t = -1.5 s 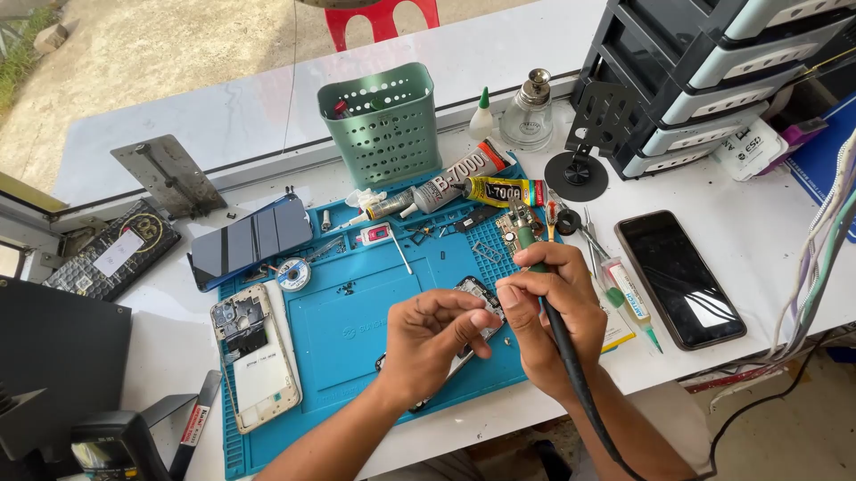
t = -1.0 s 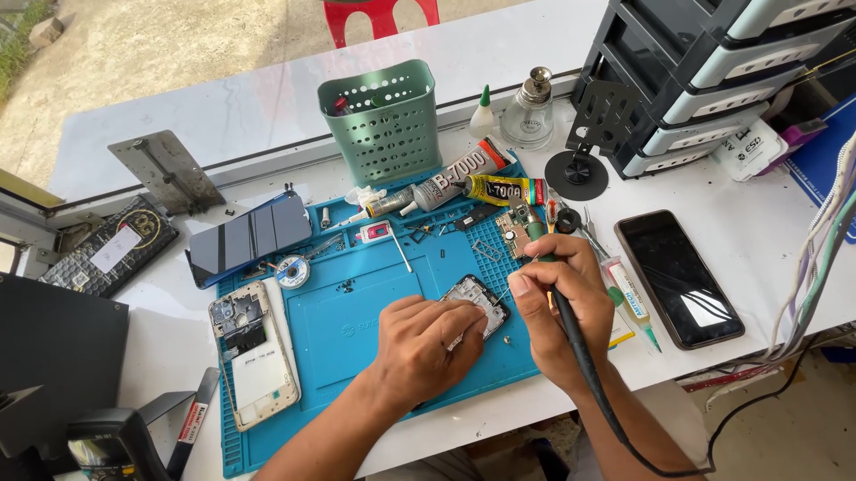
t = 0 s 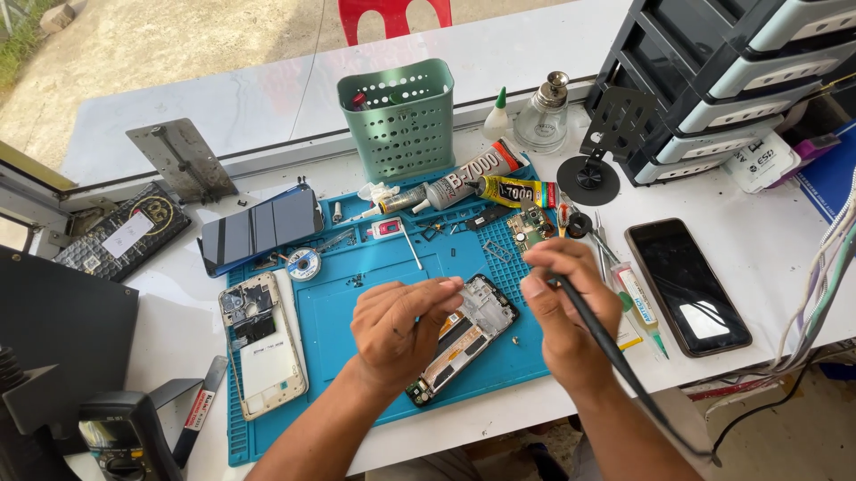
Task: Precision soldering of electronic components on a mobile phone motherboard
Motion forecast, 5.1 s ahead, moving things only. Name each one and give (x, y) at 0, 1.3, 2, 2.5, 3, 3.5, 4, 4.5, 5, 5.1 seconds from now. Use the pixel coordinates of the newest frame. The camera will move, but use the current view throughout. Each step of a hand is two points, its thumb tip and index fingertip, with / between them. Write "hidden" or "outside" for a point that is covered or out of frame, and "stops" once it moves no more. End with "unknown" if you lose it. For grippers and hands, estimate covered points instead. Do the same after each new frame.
soldering iron with green and black handle: (562, 283) (544, 281) (563, 268) (560, 282) (544, 292) (535, 296) (533, 305) (553, 290) (534, 301) (530, 300)
left hand: (464, 298)/(459, 286) (494, 316)/(485, 288) (457, 282)/(457, 280) (458, 279)/(455, 278) (446, 289)/(445, 285) (446, 292)/(445, 287) (441, 286)/(440, 285) stops
right hand: (531, 280)/(524, 262) (502, 300)/(498, 295) (549, 265)/(572, 255) (557, 279)/(585, 279) (530, 300)/(566, 267) (536, 297)/(563, 292) (521, 308)/(552, 308) (550, 291)/(581, 291) (512, 304)/(551, 296) (507, 304)/(544, 295)

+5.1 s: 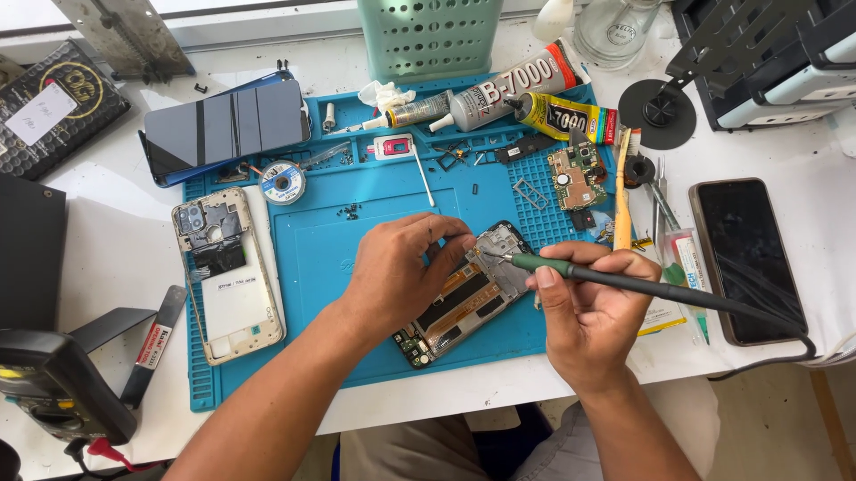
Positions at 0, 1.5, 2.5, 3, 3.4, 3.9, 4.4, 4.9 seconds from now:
right hand: (546, 273)/(599, 269) (536, 269)/(584, 263) stops

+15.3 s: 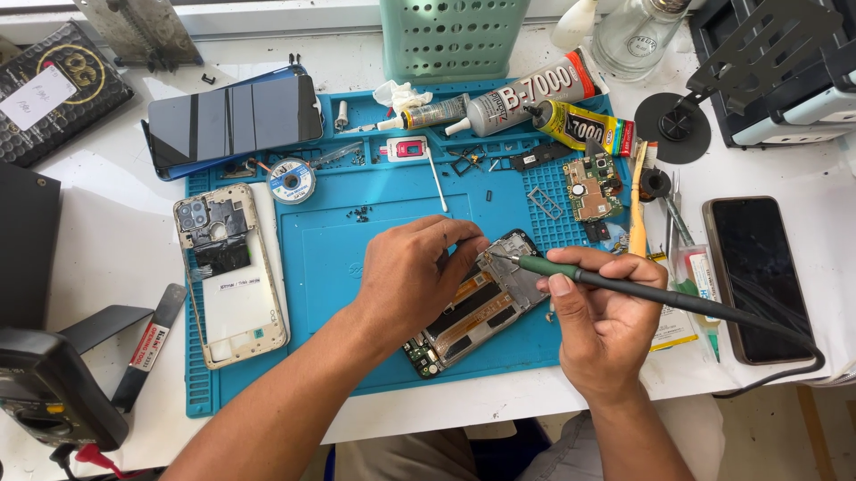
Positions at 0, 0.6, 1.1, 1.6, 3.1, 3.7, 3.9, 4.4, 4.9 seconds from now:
soldering iron with green and black handle: (583, 275) (582, 271) (582, 270) (581, 268) (611, 272) (615, 282) (608, 284) (601, 280) (600, 278)
opened phone chassis with orange flex cables: (476, 303) (476, 303) (476, 303) (476, 303) (480, 305) (466, 317) stops
left hand: (484, 243)/(482, 234) (484, 244)/(483, 237) (487, 245)/(483, 240) (486, 245)/(481, 242) (453, 283)/(444, 272) (436, 288)/(440, 288) (446, 291)/(445, 287) (469, 280)/(462, 280) (470, 280)/(459, 283)
right hand: (560, 281)/(607, 275) (559, 272)/(606, 268) (558, 270)/(605, 268) (559, 269)/(603, 265) (588, 273)/(639, 262) (606, 281)/(657, 261) (595, 286)/(638, 264) (585, 283)/(624, 262) (586, 279)/(627, 263)

